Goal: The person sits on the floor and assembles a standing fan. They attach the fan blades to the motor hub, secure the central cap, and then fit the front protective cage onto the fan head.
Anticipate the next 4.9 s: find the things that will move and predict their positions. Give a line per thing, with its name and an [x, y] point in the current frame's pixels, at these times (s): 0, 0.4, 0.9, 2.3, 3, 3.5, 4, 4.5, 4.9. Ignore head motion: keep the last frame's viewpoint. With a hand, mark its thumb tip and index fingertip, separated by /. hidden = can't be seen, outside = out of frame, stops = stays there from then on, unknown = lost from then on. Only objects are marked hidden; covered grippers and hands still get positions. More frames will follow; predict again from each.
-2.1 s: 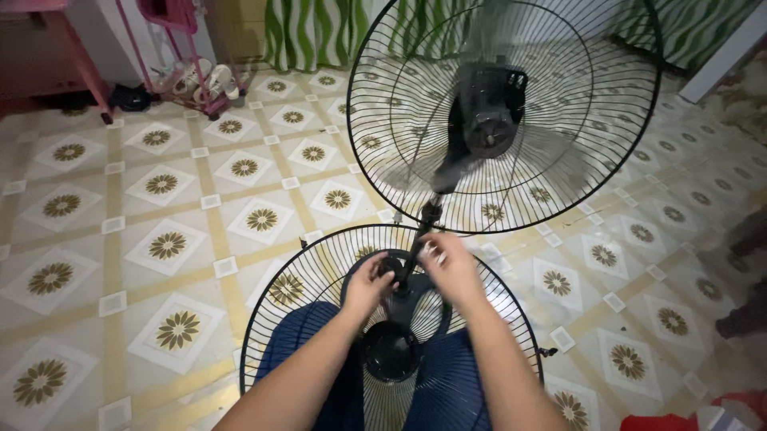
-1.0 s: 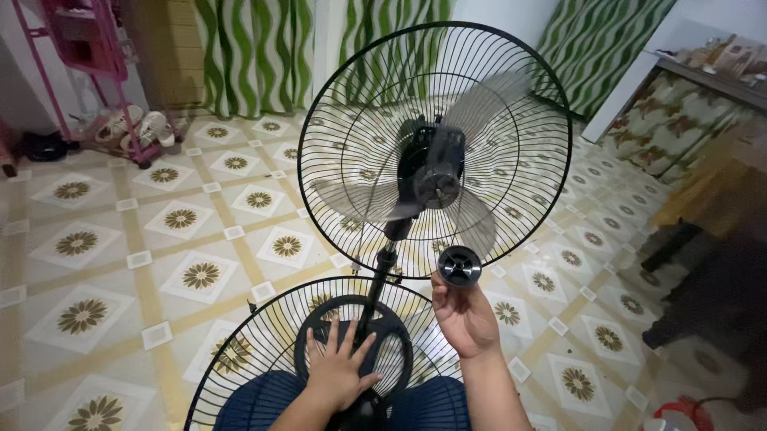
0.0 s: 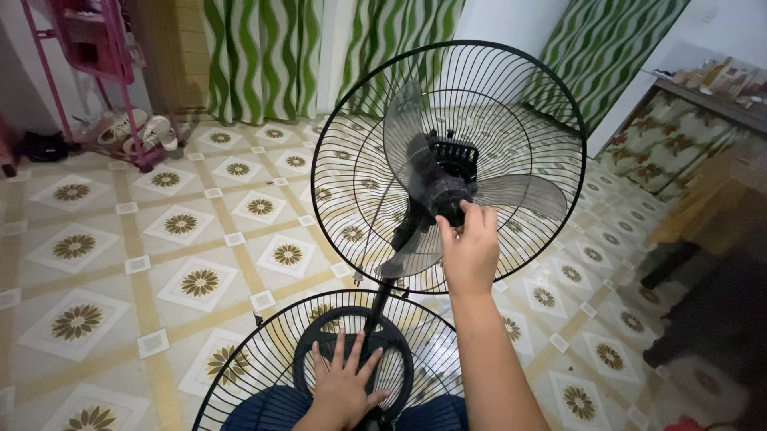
right hand: [439, 220]/[460, 206] [453, 202]/[467, 225] [448, 221]/[455, 200] [452, 226]/[447, 204] [438, 224]/[446, 204] [433, 226]/[444, 201] [439, 222]/[451, 201] stops

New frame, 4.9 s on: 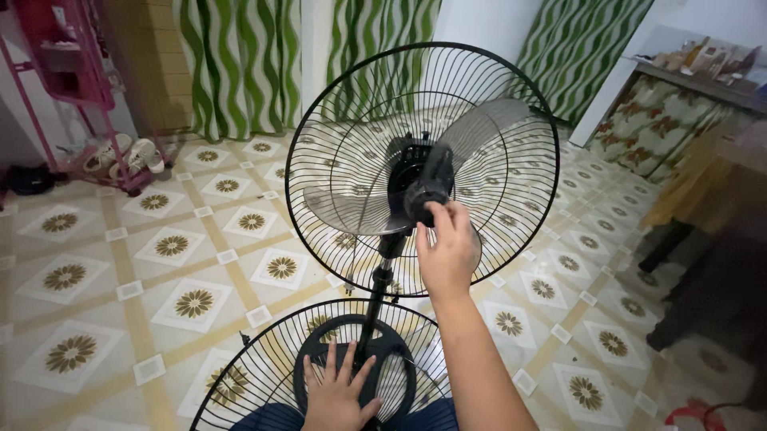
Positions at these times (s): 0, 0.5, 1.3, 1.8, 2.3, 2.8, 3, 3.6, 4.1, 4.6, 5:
left hand: [381, 402]/[372, 358] [387, 396]/[377, 349] [391, 398]/[383, 346] [388, 398]/[382, 350] [387, 399]/[380, 352] [386, 398]/[377, 355] [387, 400]/[378, 355] [386, 400]/[379, 355] [389, 400]/[382, 352] [384, 404]/[376, 360] [387, 399]/[382, 352]

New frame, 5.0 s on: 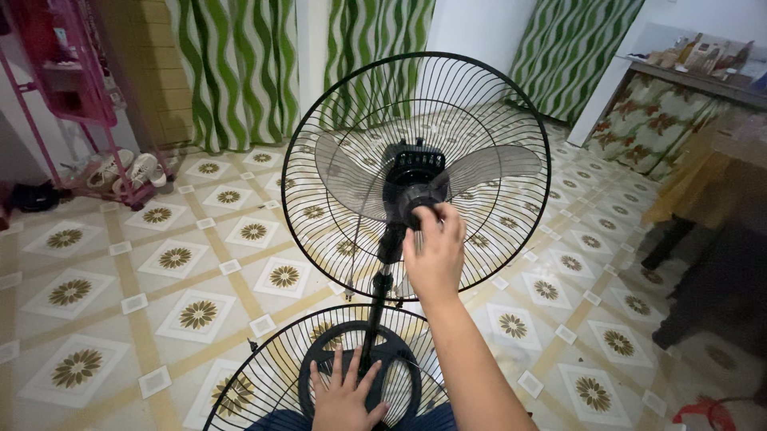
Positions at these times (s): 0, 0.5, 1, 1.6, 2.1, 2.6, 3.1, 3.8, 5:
right hand: [408, 232]/[418, 212] [411, 227]/[435, 209] [410, 226]/[433, 210] [408, 232]/[410, 209] [406, 236]/[404, 216] [404, 233]/[409, 216] [407, 227]/[425, 210] [411, 233]/[409, 214] [410, 222]/[431, 208]

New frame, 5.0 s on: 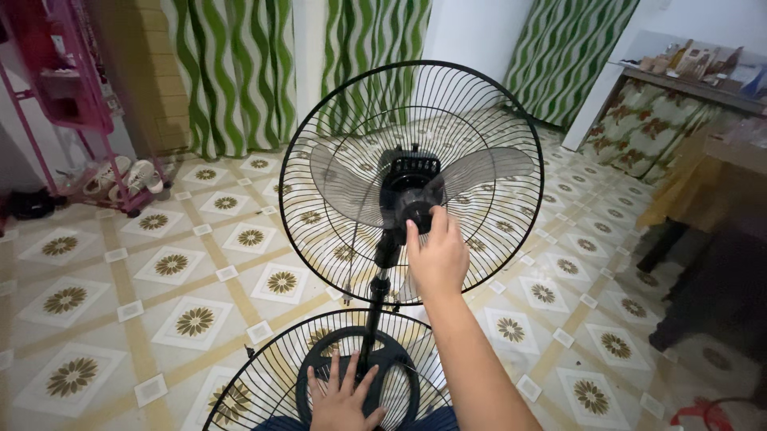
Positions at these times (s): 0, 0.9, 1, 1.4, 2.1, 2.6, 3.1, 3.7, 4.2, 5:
black wire fan grille with center plate: [357, 384] [358, 383] [358, 383] [357, 383] [358, 383] [365, 384] [364, 386] [373, 395] [367, 405] [353, 370]
left hand: [395, 403]/[383, 353] [385, 411]/[374, 366] [384, 413]/[374, 369] [385, 412]/[374, 368] [385, 412]/[374, 368] [391, 406]/[382, 356] [393, 303]/[382, 281] [434, 224]/[411, 213] [385, 325]/[363, 305] [356, 279]/[362, 277]
right hand: [410, 226]/[431, 212] [410, 228]/[436, 213] [412, 227]/[431, 208] [409, 227]/[431, 211] [410, 233]/[429, 210] [405, 278]/[421, 261] [372, 412]/[356, 362] [369, 415]/[356, 363] [388, 357]/[387, 346] [411, 221]/[430, 206]

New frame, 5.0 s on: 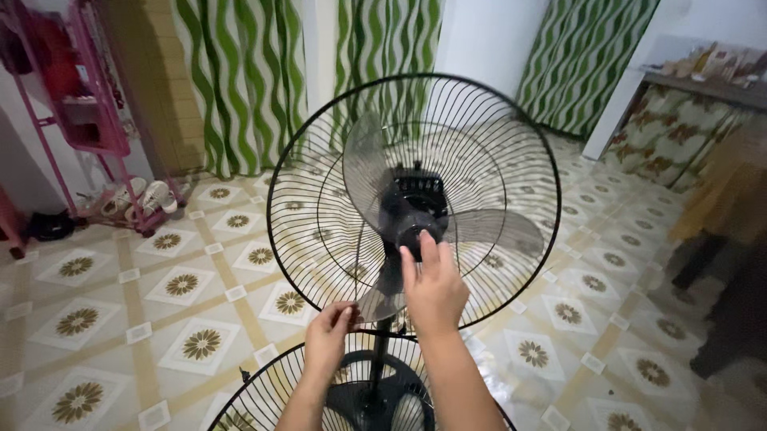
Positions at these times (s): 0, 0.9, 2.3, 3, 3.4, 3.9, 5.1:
black round blade cap: [418, 242] [403, 242] [404, 246] [402, 248] [404, 246] [405, 246] [410, 242]
translucent gray three-blade fan rotor: [417, 230] [403, 230] [405, 233] [394, 236] [397, 234] [398, 234] [404, 231]
left hand: [349, 307]/[356, 304] [355, 326]/[360, 314] [365, 333]/[368, 322] [346, 345]/[334, 332] [346, 346]/[337, 333] [344, 347]/[330, 334] [334, 332]/[329, 320]
right hand: [403, 249]/[422, 233] [379, 253]/[385, 240] [383, 263]/[389, 244] [374, 266]/[381, 245] [389, 265]/[386, 241] [375, 269]/[389, 246] [393, 261]/[393, 237]

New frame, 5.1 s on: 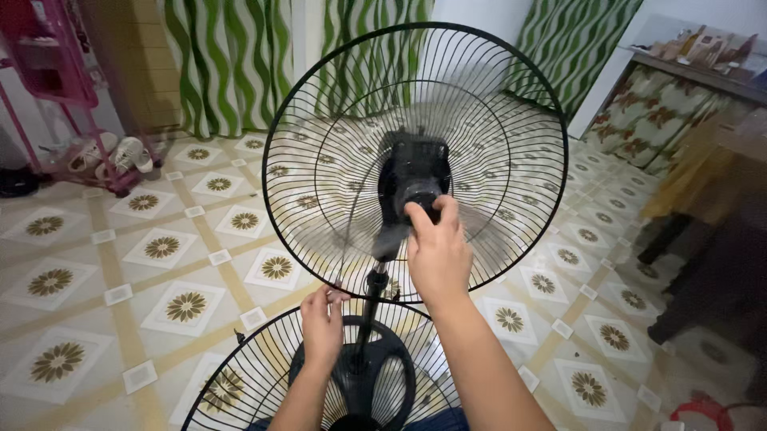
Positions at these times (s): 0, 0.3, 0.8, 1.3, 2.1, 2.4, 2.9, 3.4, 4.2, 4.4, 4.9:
left hand: [337, 299]/[332, 287] [347, 319]/[348, 304] [346, 321]/[346, 309] [346, 321]/[346, 310] [346, 325]/[349, 316] stops
right hand: [408, 226]/[409, 202] [406, 218]/[430, 197] [406, 222]/[425, 199] [407, 226]/[418, 202] [403, 216]/[429, 196] [400, 219]/[435, 200] [400, 218]/[435, 199] [401, 220]/[429, 204] [403, 219]/[431, 199] [402, 221]/[413, 197] [402, 225]/[414, 202]

